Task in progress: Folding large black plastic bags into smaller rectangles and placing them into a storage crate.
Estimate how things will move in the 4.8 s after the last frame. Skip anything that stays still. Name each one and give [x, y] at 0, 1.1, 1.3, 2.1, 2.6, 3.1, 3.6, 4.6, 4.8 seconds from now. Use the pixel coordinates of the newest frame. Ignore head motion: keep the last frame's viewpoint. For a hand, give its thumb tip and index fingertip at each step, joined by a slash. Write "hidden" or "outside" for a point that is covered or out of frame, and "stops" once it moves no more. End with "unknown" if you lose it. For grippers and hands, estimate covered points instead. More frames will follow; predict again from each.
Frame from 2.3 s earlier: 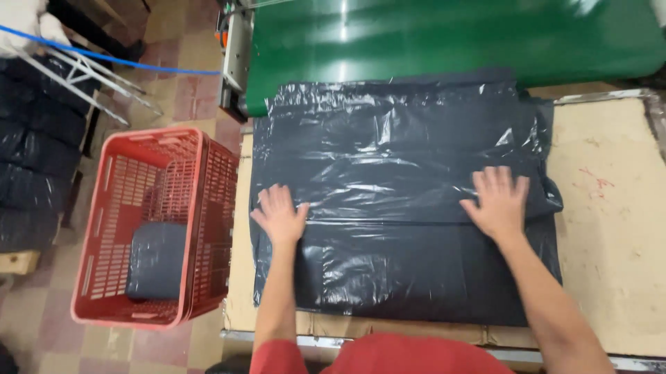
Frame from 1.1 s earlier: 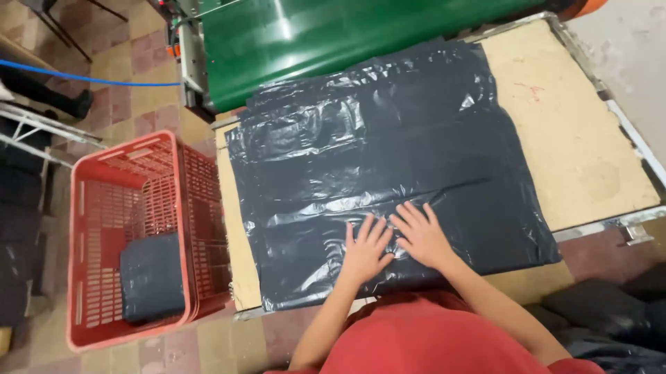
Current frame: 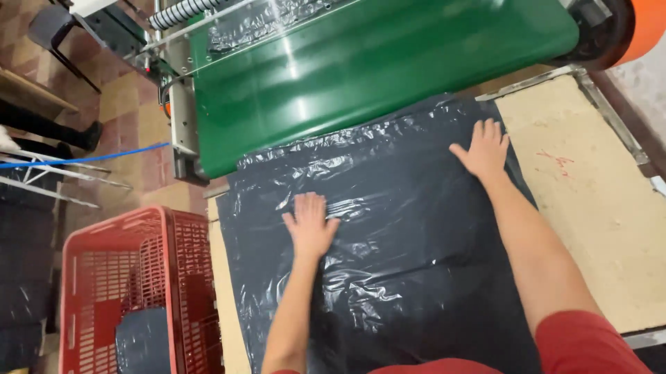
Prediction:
large black plastic bags: [380, 244] [386, 249] [395, 267] [385, 283] [387, 269] [392, 269] [371, 221] [378, 241] [376, 239]
left hand: [338, 222]/[322, 198] [365, 223]/[360, 198] [323, 231]/[312, 241] [198, 254]/[215, 257] [271, 221]/[269, 218] [257, 227]/[256, 220] [211, 225]/[209, 225] [362, 264]/[343, 235] [299, 263]/[274, 243]
right hand: [449, 148]/[477, 123] [479, 140]/[480, 120] [519, 199]/[506, 196] [510, 167]/[509, 168] [481, 156]/[485, 158] [463, 176]/[458, 158] [493, 136]/[493, 127] [382, 244]/[384, 215] [449, 212]/[462, 182]

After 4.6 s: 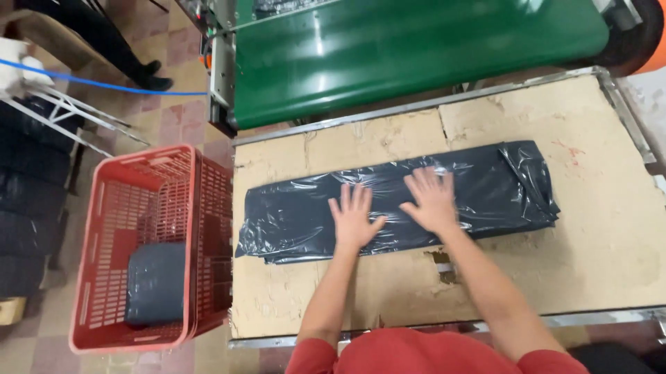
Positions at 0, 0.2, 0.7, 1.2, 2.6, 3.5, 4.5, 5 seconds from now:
large black plastic bags: [398, 204] [396, 201] [405, 203] [401, 250] [444, 226] [354, 334] [14, 312] [124, 285]
mate cup with metal straw: hidden hidden hidden hidden hidden hidden [185, 166] [171, 179]
left hand: [381, 219]/[367, 191] [324, 210]/[302, 191] [307, 258]/[310, 252] [369, 266]/[366, 269] [423, 173]/[414, 173] outside/[317, 340] [0, 340]/outside [80, 306]/[81, 306]
right hand: [403, 204]/[408, 178] [469, 182]/[484, 158] [386, 254]/[383, 226] [395, 289]/[394, 281] [480, 202]/[482, 194] [396, 304]/[368, 272] [201, 200]/[198, 154] [169, 202]/[169, 173]

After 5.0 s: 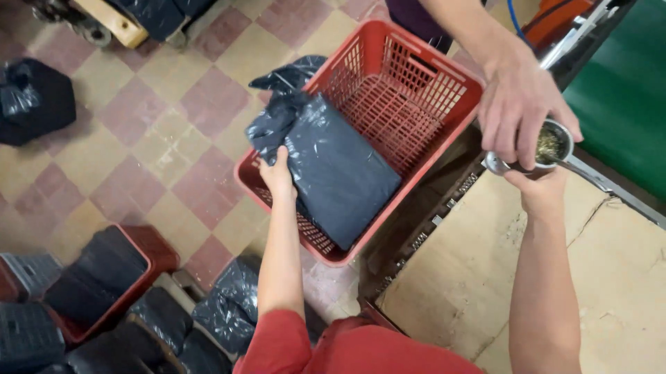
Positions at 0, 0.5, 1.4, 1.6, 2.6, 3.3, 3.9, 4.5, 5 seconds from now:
large black plastic bags: [331, 166] [326, 180] [325, 191] stops
mate cup with metal straw: [539, 148] [525, 157] [538, 319] outside outside outside outside outside outside
left hand: [282, 147]/[277, 144] [308, 176]/[293, 144] outside/[555, 333] outside outside [479, 340]/[458, 314] stops
right hand: [507, 168]/[530, 133] [497, 179]/[515, 148] [503, 344]/[560, 299] outside/[597, 366] outside outside outside outside outside

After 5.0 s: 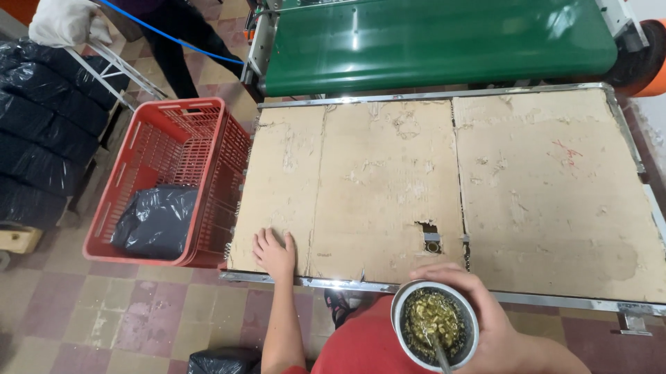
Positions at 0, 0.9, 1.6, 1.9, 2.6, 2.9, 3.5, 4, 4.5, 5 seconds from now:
mate cup with metal straw: [436, 325] [441, 330] [438, 331] [438, 327] [435, 303] [434, 304] [436, 324] [435, 330] [437, 330] [437, 310]
right hand: [429, 373]/[431, 276] outside/[436, 280] outside/[433, 280] [439, 373]/[430, 277] [424, 343]/[427, 259] [427, 347]/[424, 257] [438, 370]/[423, 271] outside/[423, 274] outside/[425, 276] [430, 352]/[426, 264]

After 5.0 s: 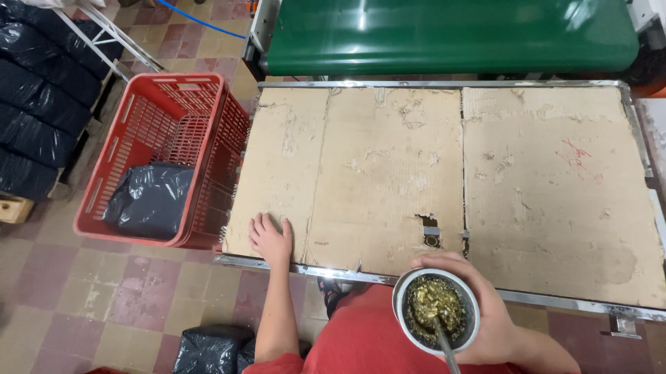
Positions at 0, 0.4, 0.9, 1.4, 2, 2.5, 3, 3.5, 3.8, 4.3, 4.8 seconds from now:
mate cup with metal straw: [437, 311] [434, 301] [435, 299] [434, 301] [440, 319] [439, 332] [434, 332] [435, 310] [447, 271] [384, 239] [314, 221]
left hand: [285, 220]/[267, 214] [284, 220]/[268, 214] [285, 219]/[267, 213] [286, 220]/[268, 213] [285, 220]/[269, 214] [285, 220]/[268, 215] [285, 220]/[268, 215] [285, 220]/[268, 214] [285, 221]/[267, 214] [278, 221]/[265, 217] [263, 222]/[260, 218]
right hand: [427, 353]/[428, 263] [424, 339]/[426, 258] [419, 334]/[426, 257] [422, 339]/[425, 259] [438, 366]/[428, 268] outside/[428, 276] outside/[422, 276] [427, 351]/[427, 262] [428, 312]/[441, 237] [371, 279]/[381, 226] [299, 251]/[305, 201]

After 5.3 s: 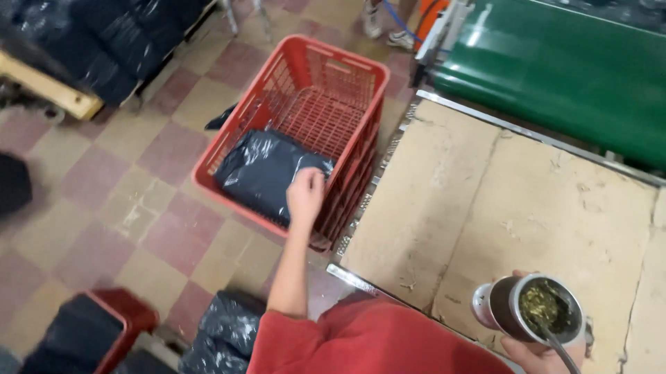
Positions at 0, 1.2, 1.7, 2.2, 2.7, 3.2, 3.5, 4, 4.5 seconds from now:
large black plastic bags: [268, 175] [269, 168] [271, 170] [414, 95] [535, 252] [517, 245] [511, 243] [516, 256] [486, 276]
mate cup with metal straw: [535, 309] [517, 293] [565, 326] outside outside outside outside outside outside
left hand: [321, 178]/[325, 176] [320, 187]/[311, 181] [292, 176]/[291, 168] [376, 154]/[399, 132] [502, 312]/[514, 300] [492, 210]/[483, 204] [475, 214]/[471, 206] [447, 283]/[442, 270] [466, 306]/[470, 291]
right hand: [499, 335]/[519, 284] [469, 323]/[509, 275] [494, 344]/[540, 300] outside/[648, 357] outside outside outside [578, 286]/[598, 277] [514, 215]/[523, 214]

